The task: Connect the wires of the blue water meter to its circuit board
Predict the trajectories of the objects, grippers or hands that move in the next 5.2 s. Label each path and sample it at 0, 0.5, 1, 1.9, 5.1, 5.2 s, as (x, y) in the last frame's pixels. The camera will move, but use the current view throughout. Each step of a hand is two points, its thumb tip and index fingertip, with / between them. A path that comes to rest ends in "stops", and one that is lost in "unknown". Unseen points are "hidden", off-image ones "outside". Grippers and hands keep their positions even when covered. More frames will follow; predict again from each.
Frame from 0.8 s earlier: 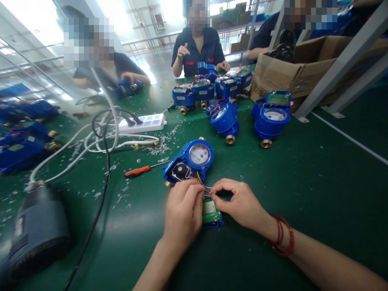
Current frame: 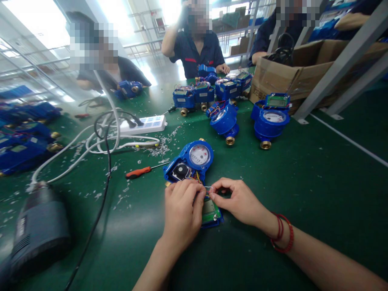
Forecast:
green LCD circuit board in blue cover: (209, 212) (209, 212) (209, 212) (209, 212) (206, 198) (207, 200)
bunch of thin coloured meter wires: (206, 188) (206, 188) (207, 189) (206, 186) (192, 182) (194, 186)
left hand: (203, 194)/(205, 194) (203, 194)/(207, 191) (204, 195)/(208, 193) (204, 196)/(206, 197) (188, 188)/(192, 182) (187, 190)/(192, 183)
right hand: (211, 195)/(208, 195) (210, 194)/(208, 196) (211, 195)/(208, 197) (211, 193)/(210, 193) (207, 222)/(205, 181) (213, 222)/(208, 178)

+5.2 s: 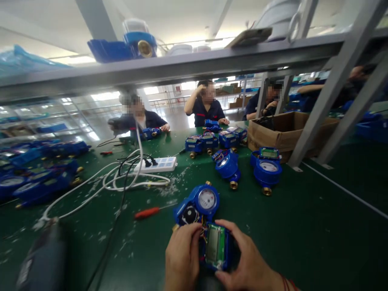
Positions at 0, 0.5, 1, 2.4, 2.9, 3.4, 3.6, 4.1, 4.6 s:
green LCD circuit board in blue cover: (216, 246) (215, 248) (216, 245) (218, 244) (219, 243) (212, 260) (213, 258) (216, 252) (215, 251)
bunch of thin coloured meter wires: (203, 232) (197, 238) (199, 238) (199, 238) (199, 237) (197, 237) (198, 236) (199, 234) (200, 232)
left hand: (197, 236)/(201, 229) (190, 228)/(188, 227) (173, 224)/(175, 224) (171, 228)/(174, 243) (189, 232)/(190, 254) (199, 243)/(200, 251) (195, 239)/(192, 252) (192, 231)/(192, 239) (195, 258)/(199, 246)
right hand: (221, 279)/(215, 224) (219, 275)/(216, 225) (220, 269)/(218, 222) (222, 271)/(219, 222) (220, 271)/(221, 224) outside/(217, 242) outside/(219, 242) (214, 274)/(222, 242) (215, 277)/(221, 238)

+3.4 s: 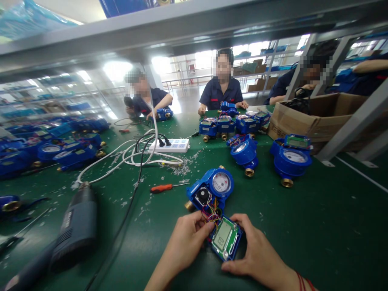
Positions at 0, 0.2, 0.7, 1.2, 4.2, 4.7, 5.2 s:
bunch of thin coloured meter wires: (212, 216) (213, 216) (215, 214) (216, 212) hidden hidden (213, 208)
left hand: (214, 222)/(214, 229) (210, 218)/(206, 228) (208, 210)/(207, 217) (210, 234)/(214, 225) unknown
right hand: (224, 268)/(230, 223) (226, 266)/(233, 224) (226, 251)/(236, 224) (227, 253)/(235, 220) unknown

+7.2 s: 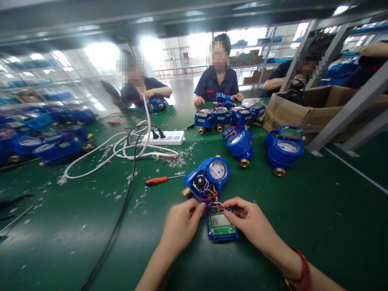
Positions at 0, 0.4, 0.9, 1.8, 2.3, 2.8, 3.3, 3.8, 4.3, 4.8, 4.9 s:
green LCD circuit board in blue cover: (221, 226) (226, 227) (226, 227) (226, 227) (226, 227) (226, 227) (226, 227) (226, 227) (236, 220) (232, 223) (232, 224)
bunch of thin coloured meter wires: (213, 202) (218, 203) (218, 205) (219, 206) (219, 206) (220, 207) (219, 207) (216, 204) (221, 199) (219, 200) (218, 200)
left hand: (204, 204)/(202, 217) (218, 213)/(223, 213) (219, 214)/(219, 219) (218, 211)/(222, 215) (218, 210)/(223, 213) (219, 210)/(222, 214) (217, 205)/(217, 207) (178, 191)/(185, 204) (209, 213)/(210, 223) (212, 214)/(214, 225) (211, 214)/(213, 226)
right hand: (224, 212)/(221, 208) (226, 211)/(221, 209) (225, 210)/(226, 208) (225, 211)/(228, 204) (225, 212)/(228, 204) (225, 211)/(228, 204) (226, 212)/(228, 204) (226, 211)/(224, 204) (232, 194)/(231, 203) (227, 204)/(226, 204) (223, 214)/(224, 206)

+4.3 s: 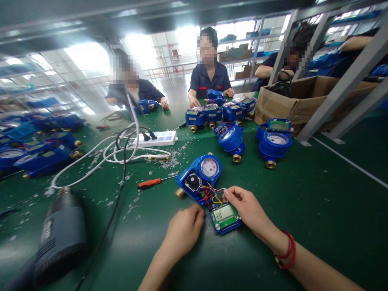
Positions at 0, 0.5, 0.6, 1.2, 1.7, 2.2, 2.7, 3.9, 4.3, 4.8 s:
right hand: (224, 191)/(223, 200) (219, 201)/(219, 200) (215, 211)/(217, 203) (217, 202)/(215, 204) (218, 203)/(215, 200) (218, 206)/(215, 199) (220, 207)/(214, 201) stops

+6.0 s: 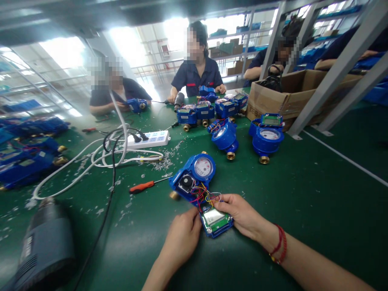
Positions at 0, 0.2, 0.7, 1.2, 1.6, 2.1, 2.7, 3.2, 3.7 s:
left hand: (200, 214)/(205, 220) (201, 214)/(205, 219) (201, 214)/(204, 223) (201, 215)/(205, 221) (201, 215)/(204, 223) (201, 215)/(204, 225) (200, 215)/(203, 226) (191, 194)/(194, 192) (199, 187)/(199, 191)
right hand: (213, 206)/(209, 204) (213, 205)/(210, 204) (214, 205)/(212, 202) (214, 205)/(210, 204) (213, 204)/(213, 202) (215, 203)/(216, 200) (204, 187)/(203, 189) (207, 184)/(206, 186) (208, 188)/(207, 189)

